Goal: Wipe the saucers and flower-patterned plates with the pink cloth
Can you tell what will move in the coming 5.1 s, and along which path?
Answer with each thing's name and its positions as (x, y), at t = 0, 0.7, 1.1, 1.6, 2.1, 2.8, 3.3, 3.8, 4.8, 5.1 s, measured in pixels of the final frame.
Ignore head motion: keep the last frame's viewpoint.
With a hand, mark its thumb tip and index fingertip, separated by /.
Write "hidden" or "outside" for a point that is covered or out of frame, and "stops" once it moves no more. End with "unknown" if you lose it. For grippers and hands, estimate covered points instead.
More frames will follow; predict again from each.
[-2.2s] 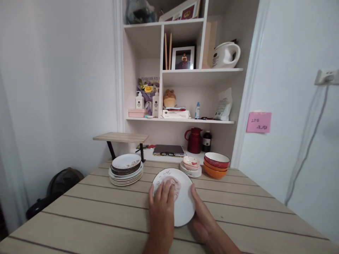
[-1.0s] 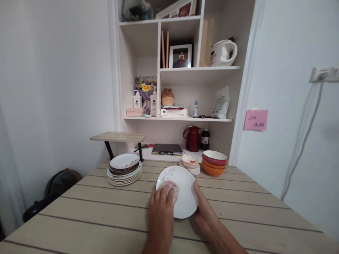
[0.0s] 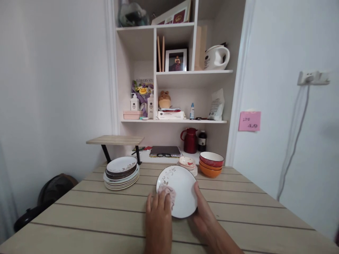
white flower-patterned plate: (177, 191) (171, 194) (174, 191) (178, 189) (177, 190) (175, 193) (171, 200) (180, 190) (165, 203) (166, 203)
pink cloth: (166, 196) (178, 193) (168, 178) (182, 196) (173, 191) (173, 191) (167, 188) (165, 190) (170, 191) (158, 182)
left hand: (165, 202)/(170, 194) (183, 198)/(187, 190) (170, 183)/(173, 174) (183, 203)/(189, 195) (175, 198)/(178, 188) (173, 198)/(178, 191) (169, 194)/(174, 188) (164, 196)/(170, 189) (171, 195)/(176, 187) (159, 190)/(162, 180)
right hand: (195, 182)/(180, 184) (189, 184)/(172, 185) (192, 182)/(177, 181) (197, 181)/(179, 183) (196, 181)/(179, 182) (193, 182)/(178, 185) (187, 185)/(174, 188) (197, 182)/(184, 183) (179, 191)/(167, 190) (181, 188)/(167, 190)

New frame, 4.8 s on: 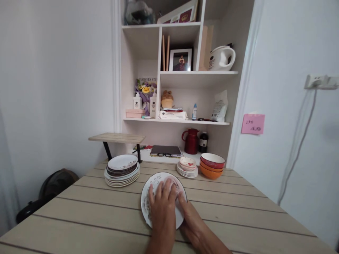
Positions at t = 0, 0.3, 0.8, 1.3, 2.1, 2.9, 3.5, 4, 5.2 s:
white flower-patterned plate: (164, 201) (165, 201) (175, 190) (174, 193) (171, 196) (167, 202) (174, 191) hidden (172, 198)
pink cloth: (170, 190) (158, 181) (179, 195) (171, 192) (176, 194) (174, 184) (181, 203) (175, 178) (171, 191)
left hand: (171, 194)/(176, 186) (159, 188)/(162, 179) (178, 203)/(183, 195) (171, 199)/(174, 190) (174, 201)/(179, 193) (174, 190)/(179, 182) (178, 211)/(185, 203) (178, 182)/(180, 176) (174, 199)/(175, 187)
right hand: (179, 191)/(167, 189) (181, 188)/(167, 189) (195, 181)/(176, 182) (192, 182)/(174, 185) (189, 184)/(172, 187) (183, 186)/(169, 187) (193, 181)/(174, 184) unknown

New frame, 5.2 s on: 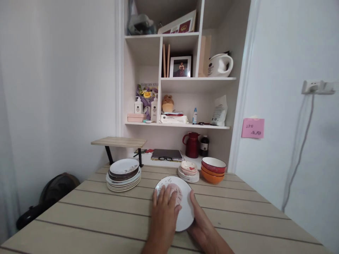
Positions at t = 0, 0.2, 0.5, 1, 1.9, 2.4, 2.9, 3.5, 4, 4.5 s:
white flower-patterned plate: (174, 203) (174, 202) (177, 199) (174, 203) (171, 203) (176, 208) (172, 203) (167, 200) (171, 203) (176, 209)
pink cloth: (173, 195) (172, 194) (174, 195) (169, 204) (174, 191) (166, 199) (166, 214) (174, 212) (177, 189) (166, 199)
left hand: (176, 204)/(177, 192) (176, 204)/(178, 192) (161, 190)/(150, 179) (160, 191)/(170, 191) (158, 191)/(168, 188) (161, 193)/(171, 193) (156, 191)/(168, 192) (154, 190)/(165, 188) (157, 191)/(168, 188) (161, 193)/(172, 192)
right hand: (190, 190)/(175, 194) (191, 190)/(176, 193) (193, 188)/(177, 190) (191, 188)/(191, 184) (179, 201)/(171, 193) (168, 206)/(162, 198) (167, 224)/(160, 214) (173, 217)/(169, 211) (179, 198)/(172, 190) (170, 209)/(159, 197)

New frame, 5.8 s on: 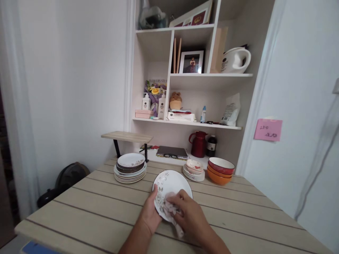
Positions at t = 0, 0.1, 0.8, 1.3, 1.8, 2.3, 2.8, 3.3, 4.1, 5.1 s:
white flower-patterned plate: (172, 196) (177, 200) (175, 198) (175, 199) (180, 208) (166, 192) (175, 197) (178, 196) (174, 201) (176, 195)
pink cloth: (173, 209) (169, 204) (171, 205) (184, 194) (174, 194) (165, 189) (176, 195) (179, 194) (182, 196) (167, 188)
left hand: (160, 185)/(172, 185) (164, 187)/(175, 187) (162, 187)/(173, 185) (161, 186)/(172, 185) (169, 190)/(178, 190) (154, 185)/(161, 182) (159, 185)/(155, 179) (182, 208)/(180, 190) (179, 205)/(191, 197) (165, 198)/(173, 180)
right hand: (178, 213)/(167, 201) (176, 212)/(164, 199) (176, 213)/(165, 202) (189, 198)/(183, 188) (176, 203)/(174, 182) (187, 185)/(180, 185) (188, 187)/(174, 187) (191, 185)/(179, 185) (189, 186)/(174, 187) (194, 184)/(179, 184)

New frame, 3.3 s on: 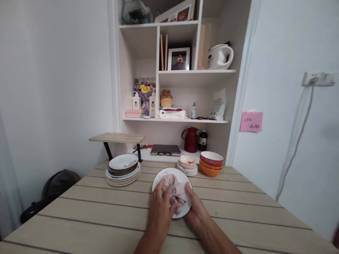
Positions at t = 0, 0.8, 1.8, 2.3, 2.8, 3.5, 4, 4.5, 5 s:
white flower-patterned plate: (172, 193) (168, 199) (171, 192) (170, 193) (169, 195) (178, 186) (174, 188) (164, 199) (181, 184)
pink cloth: (173, 190) (176, 192) (161, 186) (165, 187) (177, 196) (171, 194) (176, 199) (172, 190) (166, 193)
left hand: (177, 204)/(174, 187) (174, 202)/(185, 192) (160, 196)/(166, 178) (162, 198)/(171, 180) (177, 203)/(185, 191) (172, 204)/(179, 187) (183, 209)/(190, 202) (172, 201)/(182, 187) (170, 201)/(177, 189)
right hand: (184, 181)/(173, 182) (182, 182)/(169, 185) (187, 180)/(173, 181) (185, 179)/(170, 182) (185, 180)/(171, 183) (194, 177)/(178, 178) (190, 178)/(175, 182) (181, 182)/(168, 184) (197, 176)/(184, 175)

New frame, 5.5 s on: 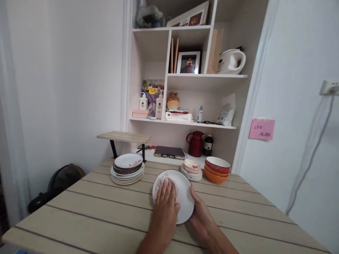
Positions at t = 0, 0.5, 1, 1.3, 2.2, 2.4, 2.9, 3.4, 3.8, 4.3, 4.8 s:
white flower-patterned plate: (173, 197) (181, 190) (170, 200) (182, 190) (170, 200) (171, 200) (182, 188) (170, 198) (177, 193) (167, 205) (168, 202)
pink cloth: (167, 190) (175, 199) (168, 189) (169, 196) (180, 203) (168, 189) (181, 204) (182, 206) (173, 195) (168, 191) (170, 193)
left hand: (173, 204)/(175, 184) (178, 210)/(187, 193) (169, 197)/(175, 180) (174, 203)/(179, 187) (182, 210)/(190, 192) (172, 198)/(175, 180) (183, 213)/(192, 200) (178, 215)/(189, 203) (171, 208)/(180, 196) (165, 203)/(174, 190) (167, 205)/(178, 189)
right hand: (189, 185)/(176, 185) (197, 182)/(183, 183) (186, 187)/(173, 187) (198, 182)/(182, 182) (187, 186)/(175, 188) (188, 185)/(173, 185) (199, 182)/(184, 181) (187, 185)/(174, 191) (194, 182)/(178, 183) (183, 186)/(168, 187) (185, 187)/(170, 188)

